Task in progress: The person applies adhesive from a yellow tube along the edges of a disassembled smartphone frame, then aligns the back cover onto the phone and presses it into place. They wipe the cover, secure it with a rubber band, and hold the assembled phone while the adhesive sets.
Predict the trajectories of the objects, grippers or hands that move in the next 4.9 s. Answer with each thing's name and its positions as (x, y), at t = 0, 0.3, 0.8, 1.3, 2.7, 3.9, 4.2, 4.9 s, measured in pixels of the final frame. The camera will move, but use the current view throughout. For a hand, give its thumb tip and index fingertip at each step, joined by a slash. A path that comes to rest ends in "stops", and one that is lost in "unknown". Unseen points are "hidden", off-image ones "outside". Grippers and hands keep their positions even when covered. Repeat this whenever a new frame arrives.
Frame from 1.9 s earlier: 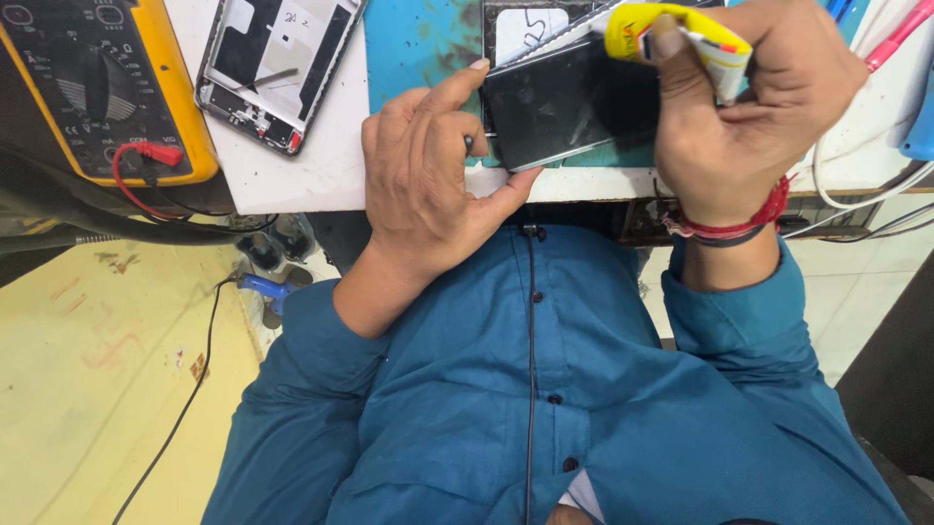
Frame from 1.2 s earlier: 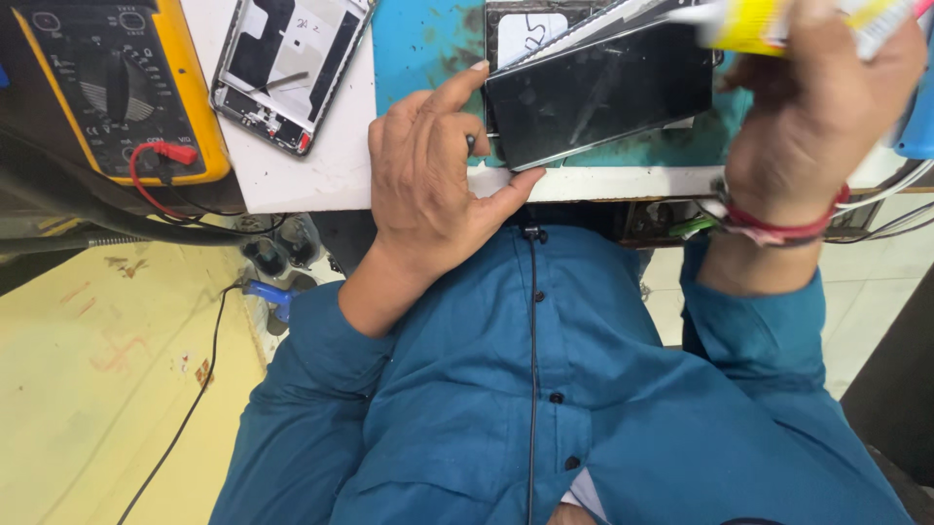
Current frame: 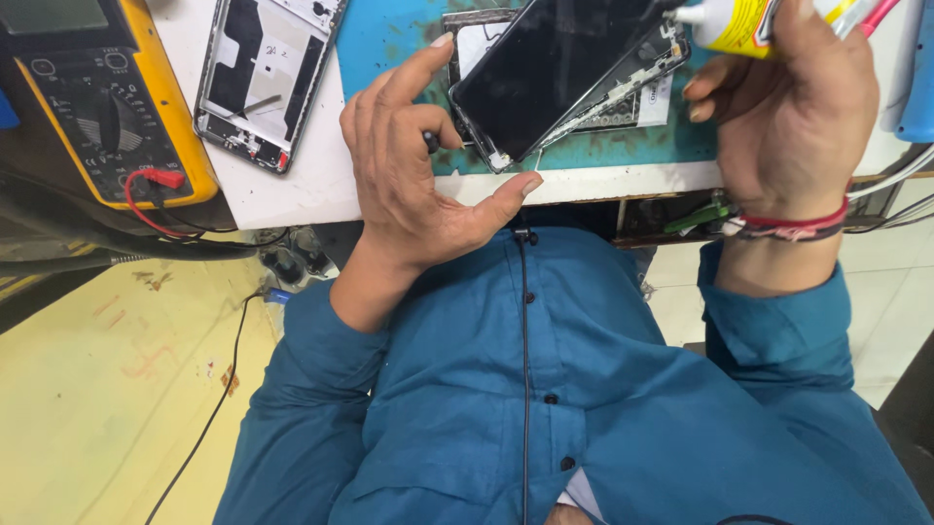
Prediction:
yellow adhesive tube: (762, 22) outside (815, 17) (779, 41) (778, 80) (728, 93) (733, 106) (791, 114)
black phone screen panel: (562, 61) (541, 57) (567, 71) (572, 71) (555, 84) (548, 88) (549, 89) (562, 91)
smartphone body frame: (591, 96) (584, 86) (589, 100) (600, 107) (600, 107) (600, 107) (600, 107) (646, 90)
small black tube cap: (430, 140) (427, 138) (444, 139) hidden (653, 164) (648, 163) (646, 167) hidden
left hand: (533, 174)/(451, 137) (519, 163)/(448, 135) (532, 157)/(457, 135) (618, 195)/(596, 177) (669, 199)/(636, 174) (661, 200)/(630, 174) (660, 202)/(627, 180) (615, 147)/(625, 145)
right hand: (806, 22)/(749, 31) outside/(764, 8) (860, 31)/(809, 31) (816, 44)/(755, 45) (775, 75)/(784, 78) (724, 83)/(751, 98) (731, 105)/(756, 118) (803, 119)/(810, 114)

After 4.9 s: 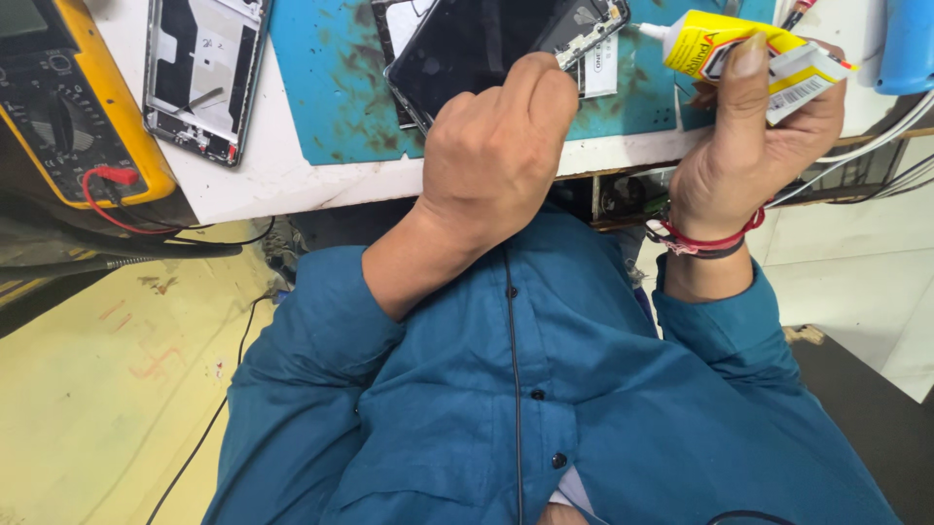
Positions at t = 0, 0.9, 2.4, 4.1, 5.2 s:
yellow adhesive tube: (741, 55) (743, 61) (549, 156) hidden hidden
black phone screen panel: (474, 47) (487, 45) (430, 30) (500, 18) (443, 17)
smartphone body frame: (562, 36) (584, 39) (446, 48) stops
left hand: (543, 106)/(549, 101) (546, 103)/(553, 111) (370, 141)/(446, 112) (287, 21)/outside (456, 137)/(324, 22)
right hand: (753, 59)/(763, 54) (759, 56)/(759, 55) (551, 169)/(545, 138) outside outside

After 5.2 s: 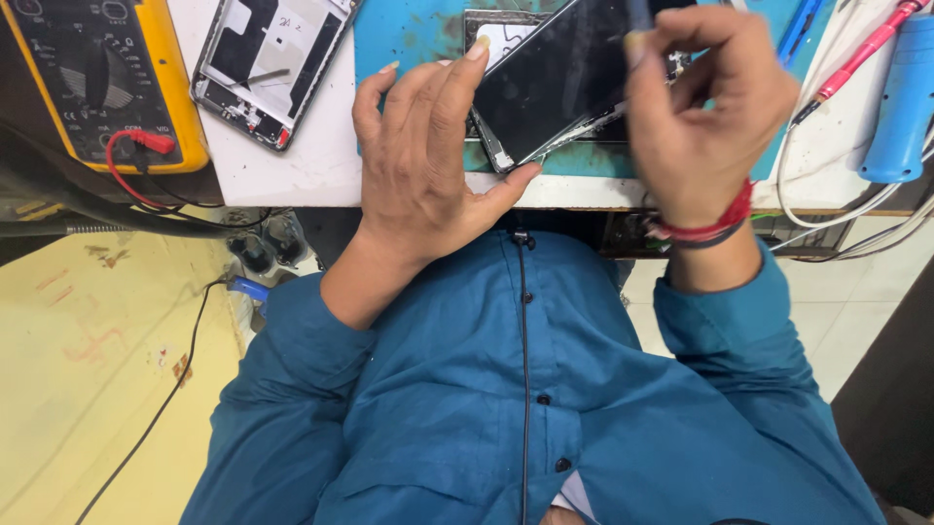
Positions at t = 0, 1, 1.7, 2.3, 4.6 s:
black phone screen panel: (566, 76) (566, 85) (590, 69) (618, 67) (656, 75)
clear plastic protective film: (598, 58) (588, 72) (604, 61) (541, 120) hidden
left hand: (527, 168)/(466, 60) (482, 164)/(487, 162) (545, 164)/(545, 117) (576, 169)/(532, 47) unknown
right hand: (644, 46)/(665, 34) (651, 64)/(653, 63) (705, 30)/(723, 18) (605, 152)/(621, 132) (771, 67)/(743, 65)

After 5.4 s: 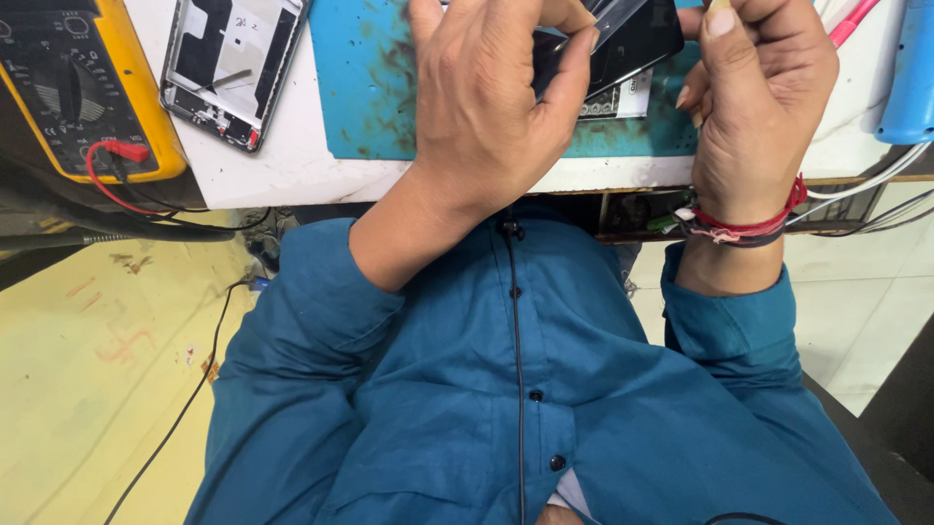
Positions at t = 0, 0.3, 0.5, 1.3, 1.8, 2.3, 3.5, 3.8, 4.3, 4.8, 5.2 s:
black phone screen panel: (613, 47) (586, 56) (570, 61) (555, 67) (565, 65) (552, 70) (518, 74) (498, 97) (498, 80) (514, 55) (525, 78)
smartphone body frame: hidden hidden hidden (553, 84) (552, 87) (523, 91) (461, 96) (449, 117) (434, 98) (408, 49) (438, 71)
clear plastic protective film: (613, 20) (590, 26) (551, 52) (340, 241) hidden hidden hidden hidden hidden hidden hidden
left hand: (586, 34)/(573, 23) (552, 51)/(531, 9) (514, 84)/(473, 35) (335, 262)/(303, 224) (479, 178)/(392, 81) (474, 163)/(409, 65) (472, 161)/(397, 68) (477, 159)/(403, 68) (453, 157)/(369, 24) (492, 152)/(446, 41) (495, 134)/(467, 59)
right hand: (727, 9)/(707, 19) (724, 10)/(703, 25) (720, 9)/(701, 27) (724, 16)/(710, 24) (728, 24)/(720, 20) (737, 30)/(717, 14) (683, 59)/(691, 4) (538, 134)/(497, 71) (537, 125)/(487, 67) (501, 138)/(528, 25) (489, 150)/(535, 50)

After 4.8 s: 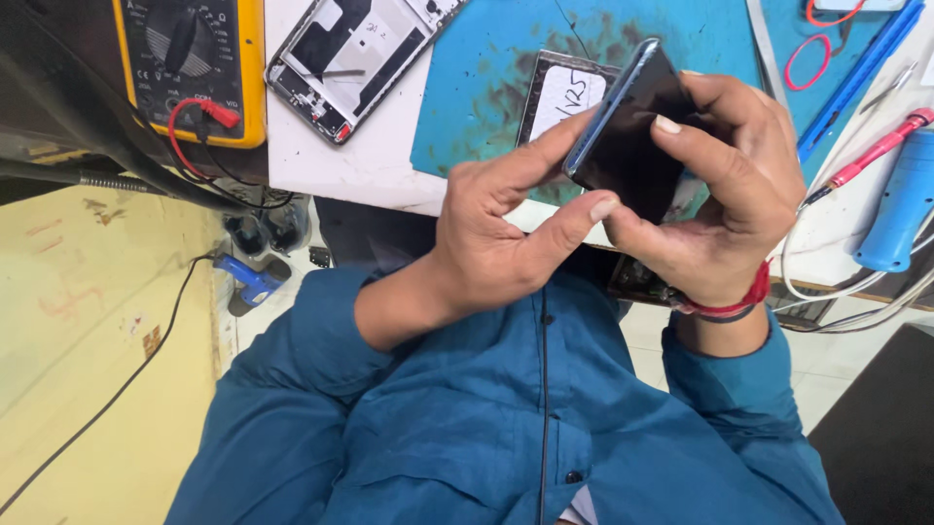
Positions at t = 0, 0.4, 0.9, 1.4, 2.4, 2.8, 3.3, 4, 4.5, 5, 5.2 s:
black phone screen panel: (639, 139) (638, 156) (635, 156) (649, 147) (619, 160) (617, 163) (634, 165) (618, 195) (616, 197) (632, 166) (640, 133)
smartphone body frame: (628, 131) (630, 145) (627, 143) (638, 134) (608, 148) (604, 153) (624, 160) (616, 180) (614, 175) (633, 151) (643, 122)
left hand: (608, 205)/(598, 117) (606, 191)/(599, 131) (594, 181)/(595, 133) (613, 228)/(605, 99) (595, 239)/(624, 92) (591, 246)/(618, 100) (612, 257)/(635, 90) (573, 193)/(586, 186) (558, 189)/(575, 172) (613, 182)/(571, 60) (676, 197)/outside
right hand: (594, 193)/(656, 121) (581, 200)/(653, 139) (573, 198)/(650, 140) (599, 218)/(672, 140) (583, 241)/(653, 147) (576, 244)/(652, 149) (582, 239)/(655, 155) (642, 182)/(686, 122) (650, 156)/(671, 131) (668, 137)/(699, 127) (665, 131)/(707, 132)

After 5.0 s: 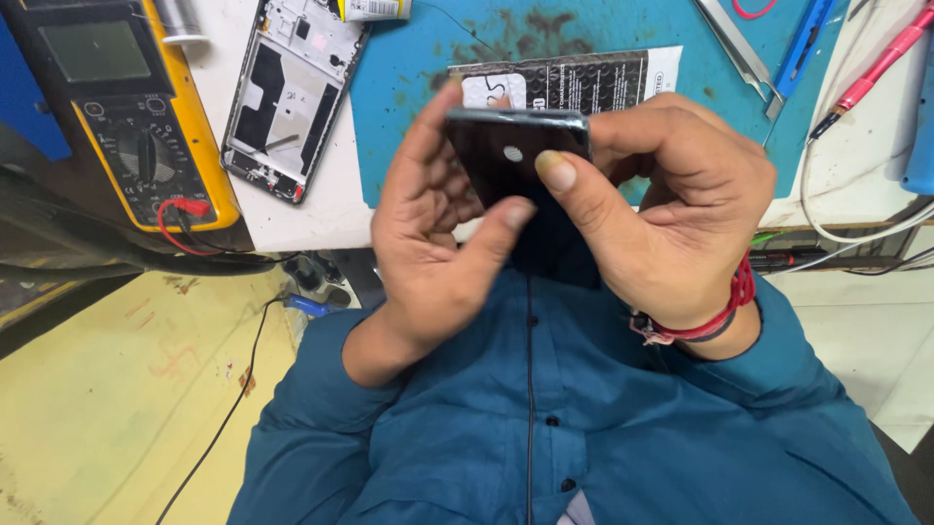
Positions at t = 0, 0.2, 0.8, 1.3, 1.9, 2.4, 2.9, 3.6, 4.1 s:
black phone screen panel: (533, 193) (515, 169) (518, 154) (522, 157) (523, 164) (524, 168) (532, 170) (552, 237) (541, 239)
smartphone body frame: (530, 178) (515, 159) (522, 141) (527, 147) (531, 155) (530, 158) (538, 159) (550, 226) (538, 228)
left hand: (522, 210)/(454, 103) (578, 217)/(423, 67) (575, 215)/(438, 78) (594, 212)/(442, 87) (589, 210)/(443, 105) (574, 208)/(445, 98) (578, 217)/(442, 108) (504, 224)/(515, 139) (509, 224)/(514, 154)
right hand: (554, 161)/(585, 142) (543, 159)/(586, 150) (543, 177)/(586, 161) (557, 168)/(585, 152) (549, 156)/(567, 136) (569, 155)/(564, 133) (579, 142)/(575, 132) (627, 168)/(600, 154) (622, 160)/(590, 153)

